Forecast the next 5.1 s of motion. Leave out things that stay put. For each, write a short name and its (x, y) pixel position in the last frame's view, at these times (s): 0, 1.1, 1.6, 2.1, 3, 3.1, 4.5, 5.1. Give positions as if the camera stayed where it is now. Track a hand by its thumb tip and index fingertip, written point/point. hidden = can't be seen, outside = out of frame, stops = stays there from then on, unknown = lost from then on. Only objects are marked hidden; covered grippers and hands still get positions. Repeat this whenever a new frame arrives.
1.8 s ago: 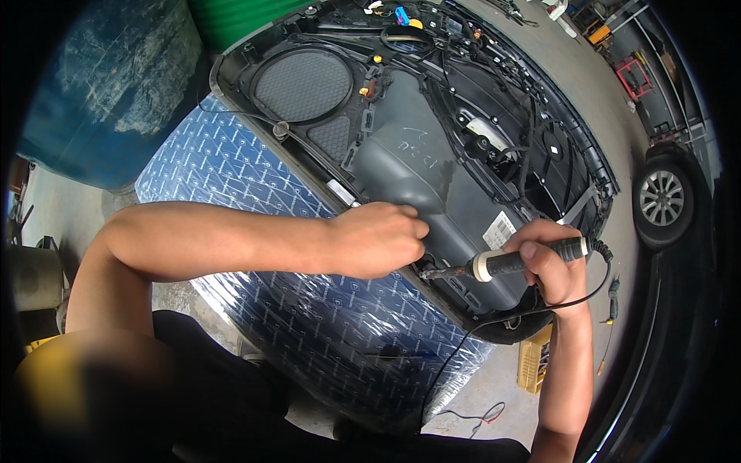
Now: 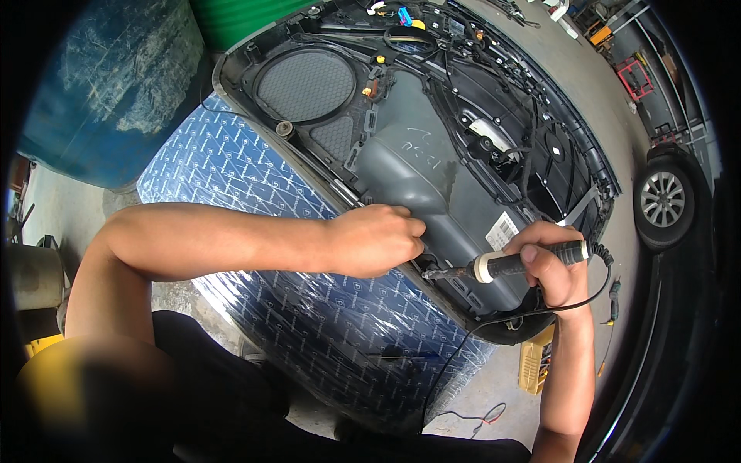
corded soldering iron with black and cream handle: (501, 266) (505, 267) (505, 266) (508, 242) (520, 279) (521, 281) (518, 305) (518, 295)
left hand: (391, 252)/(399, 250) (395, 251)/(401, 251) (393, 254)/(400, 253) (390, 253)/(403, 250) (398, 253)/(411, 252) (399, 259)/(411, 259) (421, 58)/(426, 50) (434, 86)/(439, 79)
right hand: (527, 257)/(510, 254) (531, 255)/(515, 254) (531, 256)/(515, 252) (537, 213)/(517, 226) (554, 263)/(532, 266) (554, 267)/(533, 270) (546, 301)/(530, 293) (548, 290)/(531, 283)

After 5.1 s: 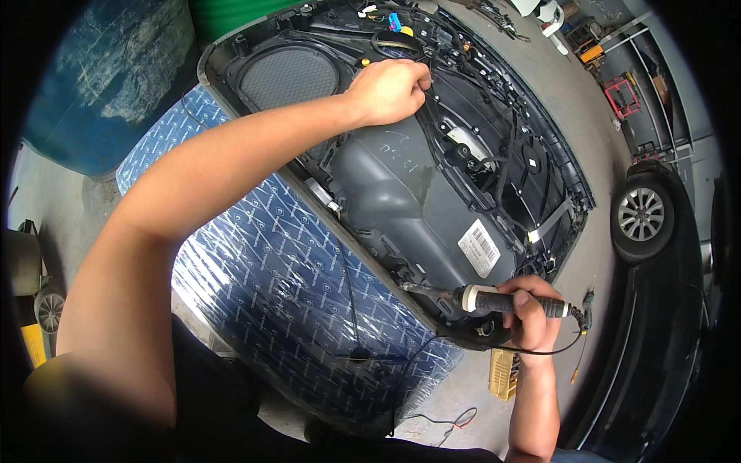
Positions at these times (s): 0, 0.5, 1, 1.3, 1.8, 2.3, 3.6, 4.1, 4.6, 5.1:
left hand: (415, 92)/(420, 86) (417, 113)/(421, 106) stops

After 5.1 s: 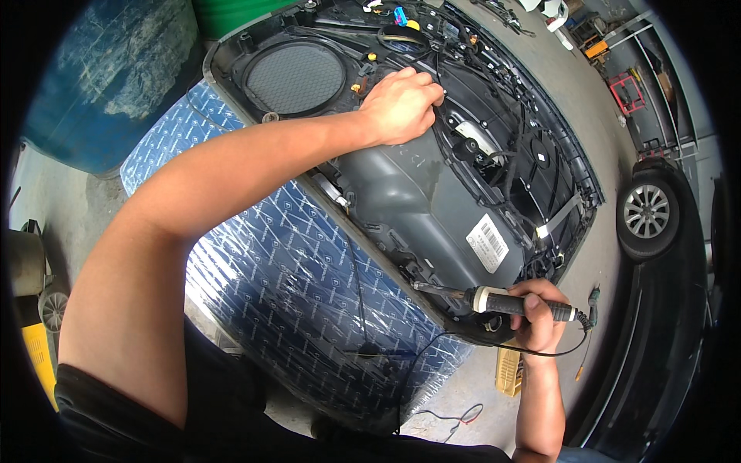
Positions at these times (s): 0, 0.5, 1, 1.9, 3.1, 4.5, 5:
corded soldering iron with black and cream handle: (498, 302) (494, 298) (490, 293) (496, 294) (490, 285) (494, 295) (490, 291)
right hand: (529, 300)/(511, 293) (526, 294)/(508, 288) (520, 289)/(504, 284) (526, 290)/(508, 283) (520, 279)/(502, 274) (526, 292)/(508, 284) (520, 288)/(502, 281)

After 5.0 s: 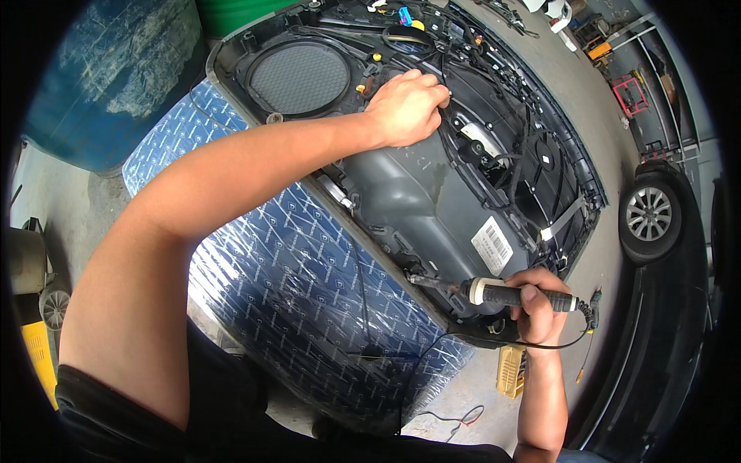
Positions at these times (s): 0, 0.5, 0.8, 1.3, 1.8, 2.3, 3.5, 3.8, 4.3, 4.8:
corded soldering iron with black and cream handle: (494, 294) (503, 300) (501, 301) (498, 294) (507, 293) (501, 290) (508, 287) (505, 288) (500, 284) (509, 286)
right hand: (524, 291)/(506, 284) (534, 299)/(515, 290) (532, 300)/(513, 291) (528, 289)/(507, 285) (535, 284)/(516, 280) (531, 283)/(511, 280) (539, 277)/(516, 276) (536, 277)/(515, 277) (530, 271)/(510, 274) (540, 273)/(519, 274)

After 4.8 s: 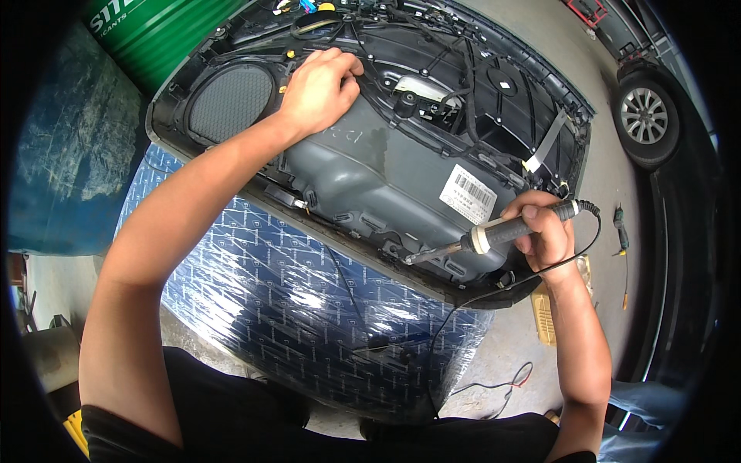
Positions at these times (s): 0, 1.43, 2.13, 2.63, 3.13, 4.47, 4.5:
corded soldering iron with black and cream handle: (497, 235) (488, 234) (490, 233) (486, 237) (481, 235) (485, 236) (486, 237)
right hand: (528, 210)/(505, 217) (519, 203)/(495, 215) (524, 205)/(500, 217) (519, 211)/(497, 219) stops

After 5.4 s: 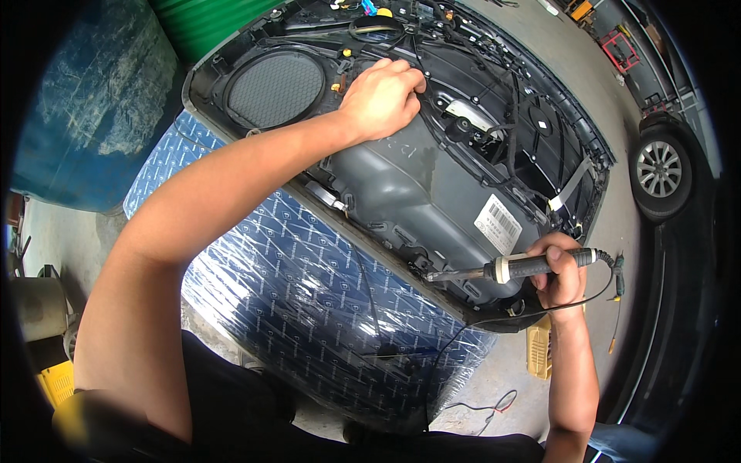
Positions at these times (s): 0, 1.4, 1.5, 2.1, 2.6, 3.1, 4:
right hand: (552, 251)/(531, 255) (550, 248)/(529, 252) (548, 248)/(526, 253) (544, 244)/(523, 252) (546, 239)/(525, 249) (546, 237)/(524, 246) (552, 245)/(533, 251)

